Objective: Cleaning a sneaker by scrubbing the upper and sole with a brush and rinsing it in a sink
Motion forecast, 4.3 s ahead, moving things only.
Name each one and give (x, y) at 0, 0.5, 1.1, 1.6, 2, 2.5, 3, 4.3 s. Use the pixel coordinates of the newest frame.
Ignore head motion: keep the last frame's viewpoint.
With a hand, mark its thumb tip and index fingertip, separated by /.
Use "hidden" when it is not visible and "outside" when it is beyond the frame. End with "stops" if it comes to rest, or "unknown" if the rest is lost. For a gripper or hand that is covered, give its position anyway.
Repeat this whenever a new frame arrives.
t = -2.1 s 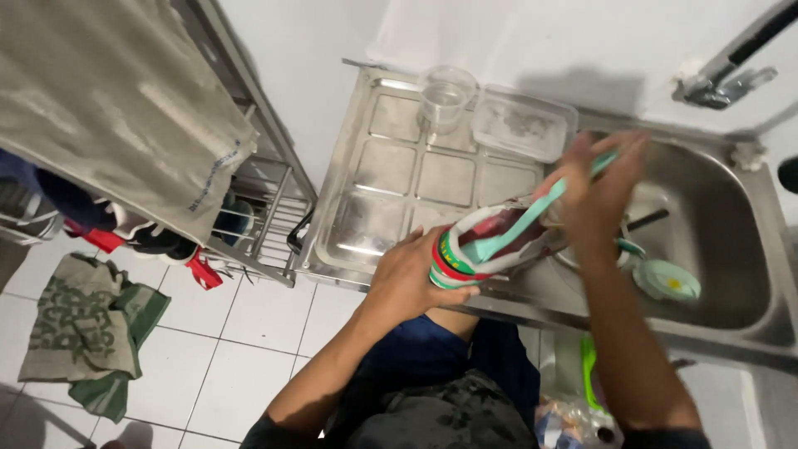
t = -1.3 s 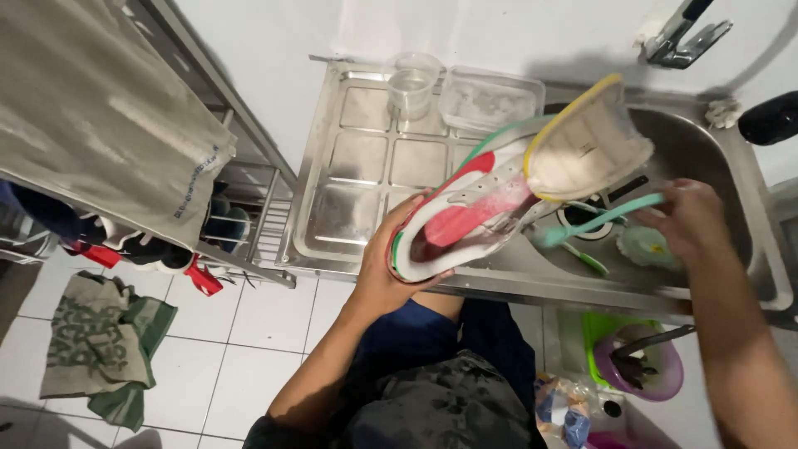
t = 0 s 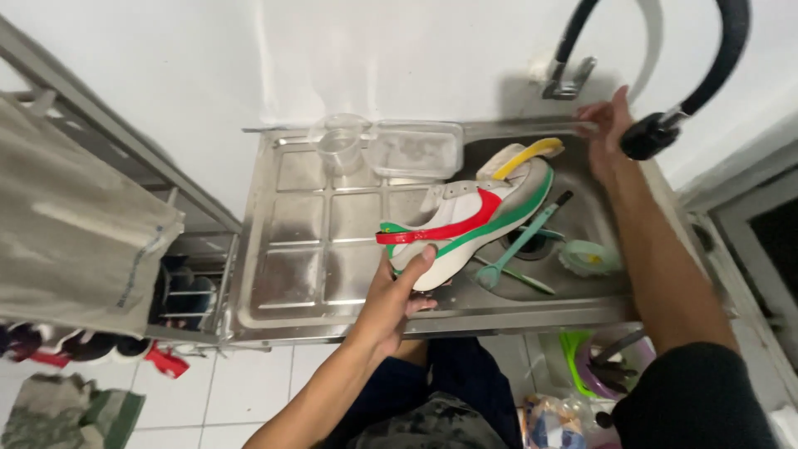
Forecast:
white, red and green sneaker: (468, 218) (488, 217) (575, 202) (565, 216) (579, 220) (561, 235) (572, 214) (569, 214)
chrome faucet lever: (582, 75) (569, 106) (581, 111) stops
left hand: (436, 244)/(421, 243) (470, 237)/(460, 252) (556, 222)/(508, 209) (588, 170)/(554, 164) (606, 151)/(607, 159) (593, 134)/(590, 153) (580, 207)/(548, 180) (590, 179)/(566, 195)
right hand: (628, 88)/(588, 111) (586, 112)/(569, 136) (648, 131)/(612, 133) (603, 148)/(581, 151) (617, 157)/(605, 153) (591, 164)/(605, 169) (619, 147)/(628, 127) (597, 173)/(605, 167)

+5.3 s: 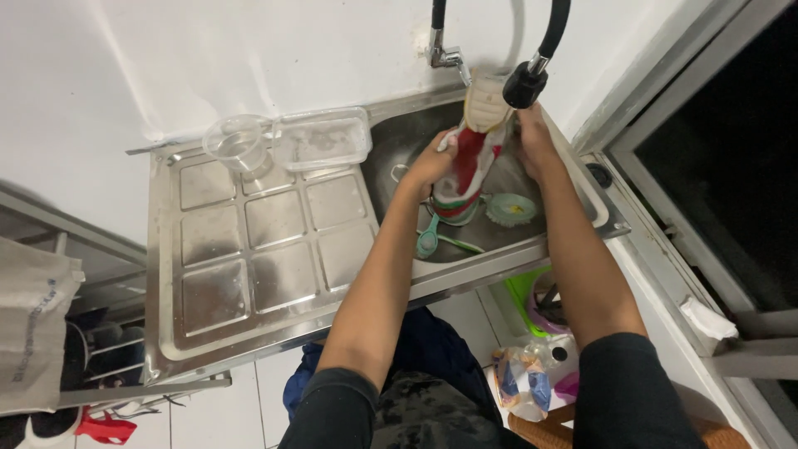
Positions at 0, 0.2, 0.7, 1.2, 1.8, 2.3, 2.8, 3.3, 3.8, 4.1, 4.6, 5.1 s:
white, red and green sneaker: (470, 162) (473, 161) (493, 149) (461, 153) (471, 135) (468, 136) (489, 134) (486, 134) (481, 160) (472, 151) (438, 100) (437, 96)
left hand: (460, 134)/(463, 127) (465, 131)/(461, 133) (475, 122)/(485, 119) (424, 127)/(430, 137) (449, 145)/(454, 158) (452, 142)/(450, 141) (477, 146)/(481, 139) (493, 166)/(441, 144) (451, 130)/(445, 159) (468, 128)/(431, 145) (422, 94)/(410, 112) (413, 115)/(429, 124)
right hand: (507, 86)/(514, 93) (511, 89)/(496, 102) (540, 66)/(499, 88) (487, 101)/(452, 130) (478, 111)/(480, 134) (476, 114)/(473, 135) (510, 106)/(489, 116) (495, 104)/(482, 113) (476, 130)/(469, 141) (477, 119)/(471, 124) (469, 106)/(466, 132) (467, 112)/(467, 126)

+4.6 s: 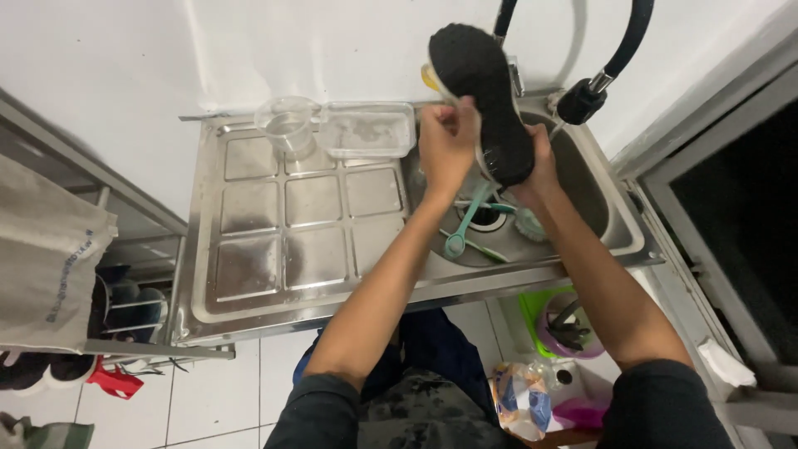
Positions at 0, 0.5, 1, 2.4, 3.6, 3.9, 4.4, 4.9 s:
white, red and green sneaker: (483, 106) (480, 102) (484, 111) (505, 158) (511, 185) (506, 194) (506, 196) (516, 200)
left hand: (468, 98)/(451, 114) (455, 118)/(467, 129) (460, 128)/(475, 146) (496, 157)/(484, 143) (506, 151)/(502, 154) (497, 159)/(501, 154) (476, 146)/(471, 145) (513, 156)/(484, 150)
right hand: (512, 116)/(506, 141) (508, 122)/(506, 135) (492, 120)/(488, 131) (541, 96)/(532, 119) (551, 124)/(527, 112) (498, 122)/(523, 101) (531, 115)/(528, 121) (548, 119)/(539, 146)

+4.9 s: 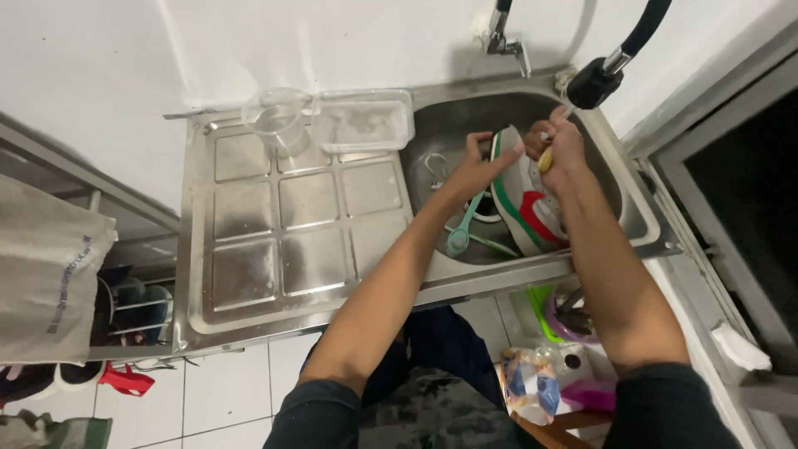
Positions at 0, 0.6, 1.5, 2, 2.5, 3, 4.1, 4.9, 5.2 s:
white, red and green sneaker: (526, 193) (481, 125) (493, 129) (500, 139) (498, 136) (500, 147) (508, 91) (500, 106) (499, 106)
left hand: (524, 150)/(492, 140) (446, 80)/(411, 108) (498, 96)/(468, 61) (515, 107)/(518, 65) (499, 86)/(492, 43) (497, 92)/(481, 64) (444, 95)/(477, 136) (464, 119)/(465, 120) (461, 122)/(458, 118)
right hand: (560, 103)/(551, 133) (547, 100)/(527, 108) (518, 118)/(523, 127) (488, 206)/(486, 196) (485, 193)/(486, 189) (489, 176)/(490, 180) (519, 103)/(509, 113) (526, 113)/(508, 122) (531, 115)/(511, 125)

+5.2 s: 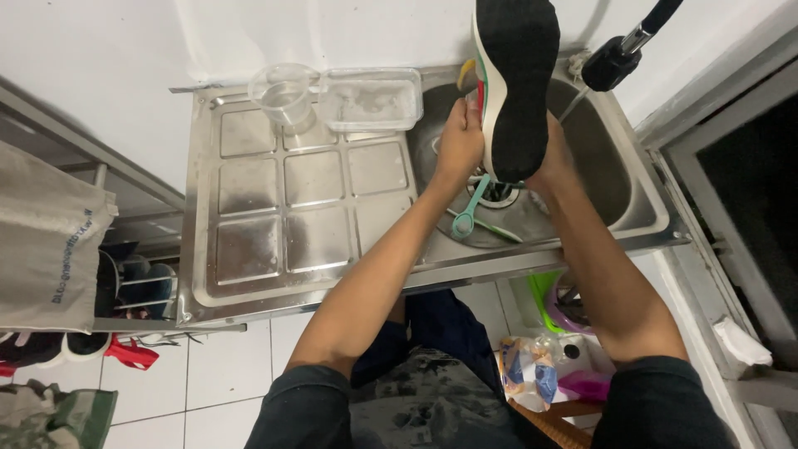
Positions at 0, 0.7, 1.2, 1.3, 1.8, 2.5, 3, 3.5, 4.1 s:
white, red and green sneaker: (514, 85) (508, 115) (501, 127) (500, 130) (493, 133) (544, 127) (538, 134) (531, 137) (526, 125)
left hand: (474, 100)/(470, 97) (462, 91)/(472, 100) (450, 76)/(487, 107) (449, 78)/(483, 118) (445, 76)/(465, 94) (486, 96)/(494, 105) (495, 105)/(498, 125) (498, 107)/(483, 133) (500, 106)/(506, 97)
right hand: (546, 94)/(524, 105) (543, 85)/(518, 101) (533, 79)/(509, 101) (532, 79)/(509, 101) (560, 73)/(526, 93) (534, 132)/(573, 68) (530, 141)/(564, 74) (522, 148)/(557, 86) (520, 140)/(576, 84)

